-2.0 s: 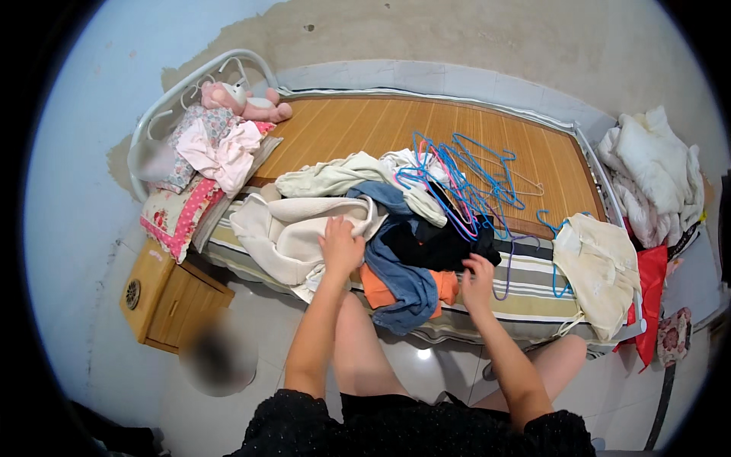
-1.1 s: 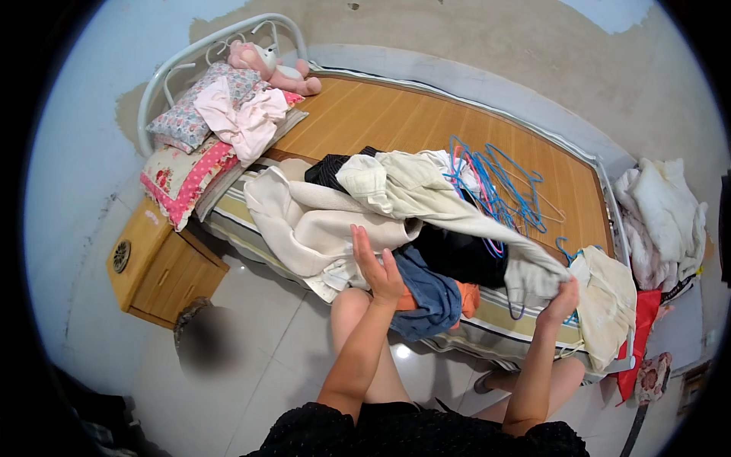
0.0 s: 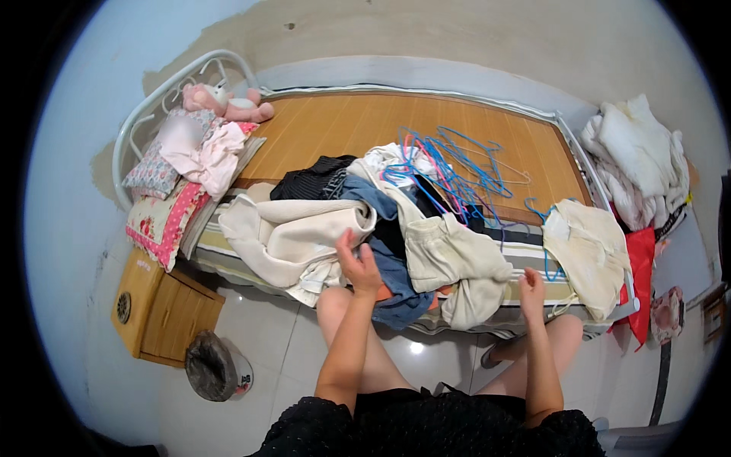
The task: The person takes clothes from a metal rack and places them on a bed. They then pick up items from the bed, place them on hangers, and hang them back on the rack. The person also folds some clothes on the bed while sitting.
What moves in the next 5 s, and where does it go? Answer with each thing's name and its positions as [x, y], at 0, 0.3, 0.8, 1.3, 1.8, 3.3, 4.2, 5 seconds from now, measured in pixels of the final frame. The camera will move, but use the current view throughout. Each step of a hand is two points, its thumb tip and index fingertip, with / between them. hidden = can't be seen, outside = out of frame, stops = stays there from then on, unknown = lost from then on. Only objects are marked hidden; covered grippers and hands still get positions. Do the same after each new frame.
pale greenish-cream trousers: [455, 254] [453, 253] [492, 306] [393, 247] [393, 252] [491, 286] [548, 305] [554, 309]
purple hanger: [501, 231] [501, 231] [501, 231] [501, 231] [513, 246] [515, 261] [546, 251] [574, 254]
left hand: [365, 246]/[348, 230] [428, 259]/[403, 239] [443, 325]/[441, 272] [347, 239]/[328, 231] [351, 248]/[329, 246] [502, 326]/[498, 318] [523, 369]/[529, 346] [419, 220]/[411, 229]
right hand: [516, 277]/[523, 268] [478, 281]/[502, 262] [531, 308]/[521, 288] [493, 263]/[506, 253] [519, 282]/[518, 277] [508, 329]/[507, 322] [543, 344]/[543, 329] [560, 346]/[563, 336]

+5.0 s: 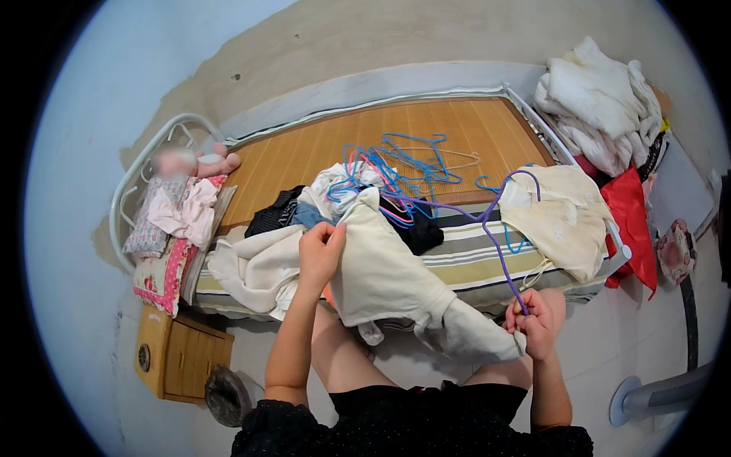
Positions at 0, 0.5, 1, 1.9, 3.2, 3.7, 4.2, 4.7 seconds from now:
pale greenish-cream trousers: [394, 280] [443, 330] [507, 284] [558, 219] [549, 218] stops
purple hanger: [482, 221] [438, 233] [489, 196] [501, 193] [502, 186] stops
blue jeans: [311, 215] [311, 215] [311, 215] [311, 215] [323, 266] [357, 245] [343, 209] [401, 276]
left hand: [341, 225]/[337, 235] [339, 266]/[339, 281] [407, 231]/[412, 248] [498, 216]/[504, 215] [314, 275]/[287, 254] [325, 263]/[309, 243] [329, 265]/[318, 243] [355, 280]/[370, 266]
right hand: [517, 320]/[516, 310] [524, 276]/[519, 272] [522, 298]/[528, 286] [514, 258]/[522, 239] [384, 278]/[381, 272] [406, 255]/[407, 237] [364, 209]/[365, 197] [454, 255]/[447, 248]

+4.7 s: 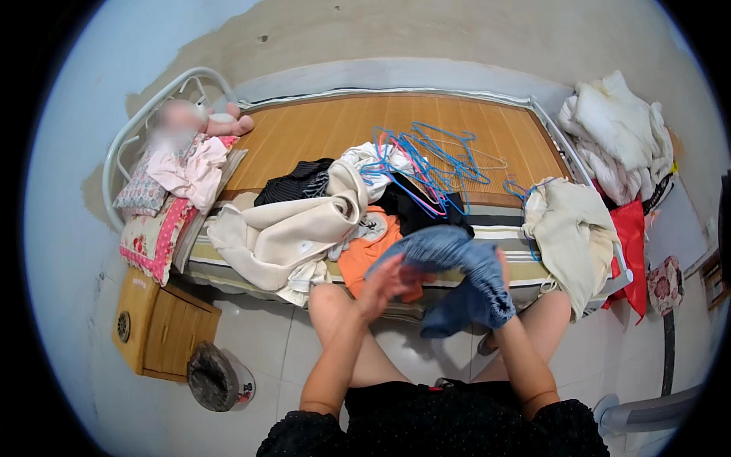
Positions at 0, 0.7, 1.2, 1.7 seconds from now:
blue jeans: [457, 268] [397, 237] [354, 234] [370, 212]
plain black garment: [425, 209] [425, 209] [431, 225] [463, 237]
left hand: [395, 267]/[408, 253] [280, 250]/[273, 216] [262, 253]/[253, 231] [293, 235]/[284, 223]
right hand: [495, 253]/[487, 246] [438, 305]/[430, 289] [438, 263]/[436, 257] [543, 267]/[544, 253]

